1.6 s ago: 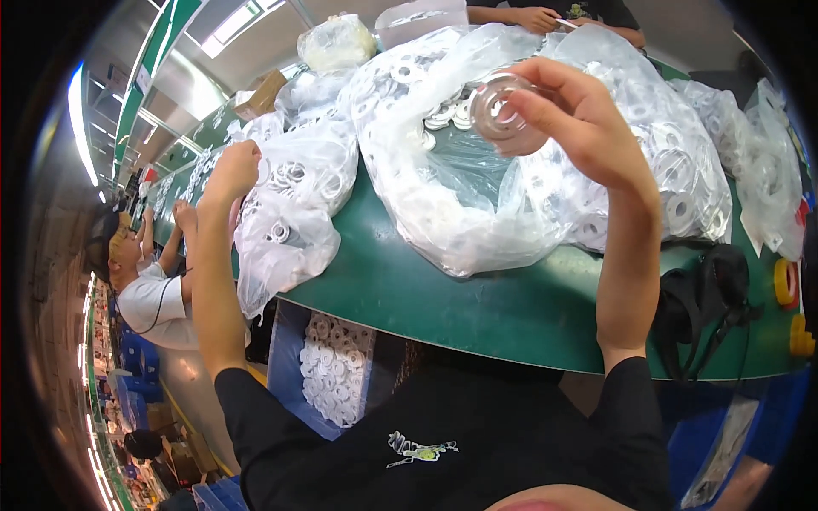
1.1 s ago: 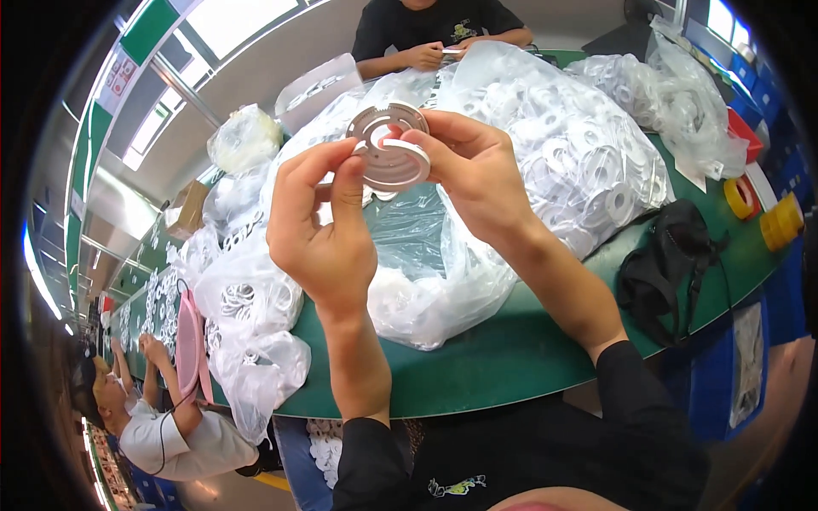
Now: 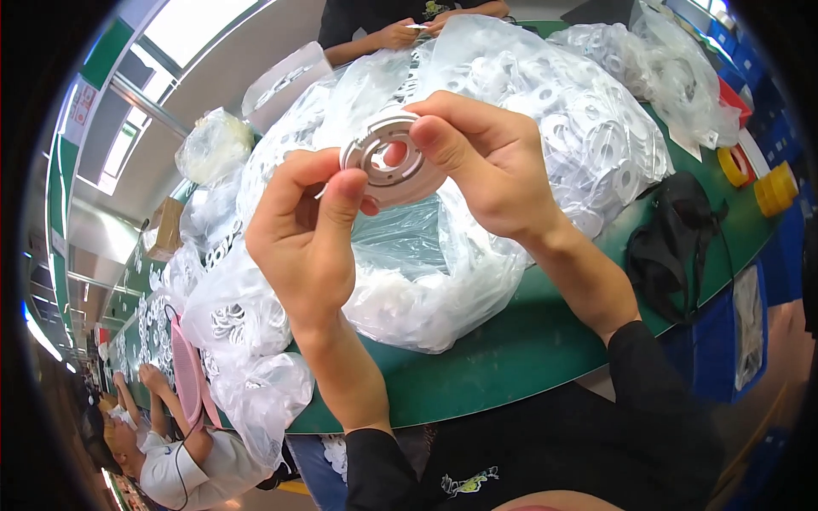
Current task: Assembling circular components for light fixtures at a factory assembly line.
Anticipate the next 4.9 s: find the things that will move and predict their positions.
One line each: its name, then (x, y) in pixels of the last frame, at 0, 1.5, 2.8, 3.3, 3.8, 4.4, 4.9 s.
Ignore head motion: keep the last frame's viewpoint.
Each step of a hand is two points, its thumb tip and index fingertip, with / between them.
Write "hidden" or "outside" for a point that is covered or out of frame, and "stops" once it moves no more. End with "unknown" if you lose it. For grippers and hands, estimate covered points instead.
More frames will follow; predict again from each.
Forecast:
round white plastic disc with centre hole: (392, 157) (418, 160) (435, 163) (407, 162) (404, 168) (375, 139) (380, 133)
white C-shaped plastic clip: (390, 172) (401, 137) (420, 130) (393, 138) (375, 134) hidden hidden
left hand: (348, 170)/(347, 157) (394, 161)/(404, 178) (401, 158)/(409, 166) (386, 153)/(369, 131) (366, 161)/(351, 138) (383, 167)/(359, 133) (387, 153)/(348, 110)
right hand: (417, 131)/(392, 126) (431, 122)/(416, 132) (434, 126)/(424, 115) (439, 142)/(396, 126) (409, 173)/(374, 122) (398, 166)/(403, 171) (407, 142)/(404, 147)

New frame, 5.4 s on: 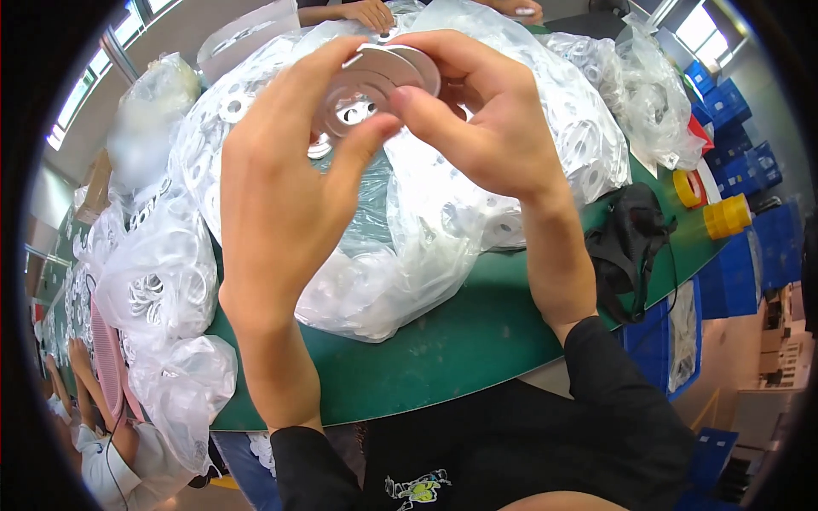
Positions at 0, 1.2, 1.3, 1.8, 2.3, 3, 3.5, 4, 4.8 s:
round white plastic disc with centre hole: (374, 95) (352, 106) (347, 97) (366, 96) (364, 142) (354, 110) (352, 102) (354, 74) (316, 126)
left hand: (376, 116)/(346, 50) (326, 88)/(332, 86) (326, 82)/(336, 82) (330, 109)/(325, 85) (348, 99)/(357, 94) (286, 82)/(311, 81) (295, 87)/(309, 80) (344, 102)/(323, 56) (300, 88)/(294, 63)
right hand: (393, 97)/(389, 56) (372, 81)/(372, 90) (382, 70)/(373, 87) (406, 57)/(389, 66) (379, 89)/(379, 98) (398, 95)/(385, 104) (388, 95)/(379, 87) (382, 96)/(371, 76) (365, 141)/(322, 108)

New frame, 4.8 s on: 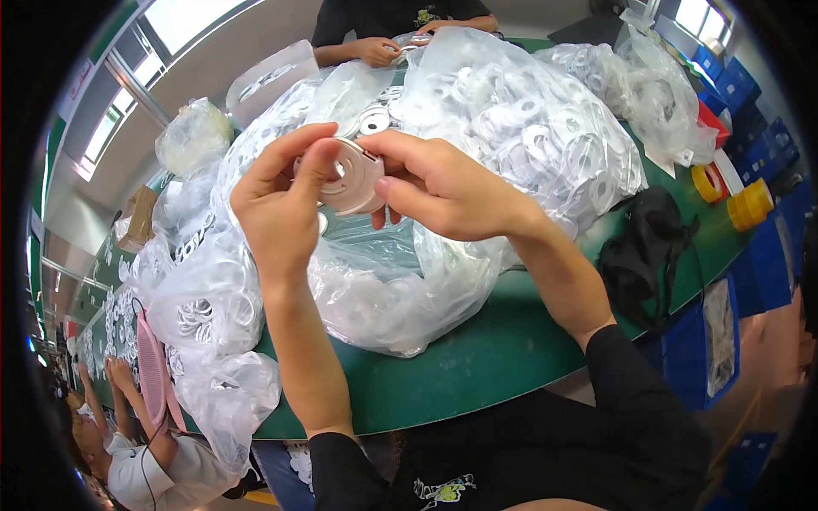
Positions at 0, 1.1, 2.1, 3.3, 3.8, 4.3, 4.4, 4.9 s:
round white plastic disc with centre hole: (344, 176) (326, 484) hidden hidden hidden hidden hidden hidden
round white plastic disc with centre hole: hidden hidden (375, 137) (353, 156) (343, 176) (382, 172) (399, 168) (394, 164)
left hand: (327, 146)/(319, 125) (312, 497)/(315, 492) (221, 361)/(212, 352) (338, 150)/(303, 129) (330, 180)/(307, 152) (205, 313)/(198, 308) (211, 308)/(204, 305) (165, 312)/(162, 311)
right hand: (385, 187)/(347, 161) (380, 153)/(363, 125) (357, 140)/(365, 107) (379, 155)/(367, 121) (360, 147)/(345, 139) (392, 142)/(369, 129) (415, 137)/(390, 128) (411, 128)/(386, 119)

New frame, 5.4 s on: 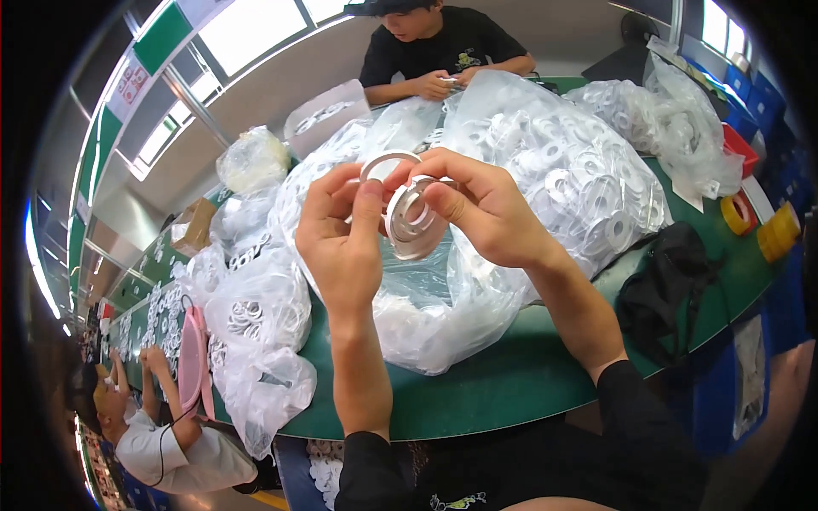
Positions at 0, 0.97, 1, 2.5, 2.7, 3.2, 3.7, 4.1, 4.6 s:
round white plastic disc with centre hole: (418, 217) (410, 192) (411, 192) (405, 188) (411, 187) (412, 183) (415, 217) (423, 218) (428, 183)
white C-shaped plastic clip: (387, 166) (366, 163) (362, 164) (417, 205) (421, 202) (411, 195) hidden hidden hidden
left hand: (372, 183)/(363, 170) (365, 171)/(353, 158) (357, 171)/(346, 158) (389, 175)/(374, 169) (387, 176)/(381, 159) (377, 181)/(377, 161) (390, 189)/(390, 199) (399, 187)/(408, 199) (387, 180)/(412, 195)
right hand: (428, 196)/(411, 184) (432, 164)/(413, 157) (431, 165)/(413, 157) (422, 181)/(415, 162) (427, 179)/(418, 162) (430, 167)/(410, 169) (412, 193)/(414, 195) (419, 189)/(427, 198) (446, 152)/(434, 170)

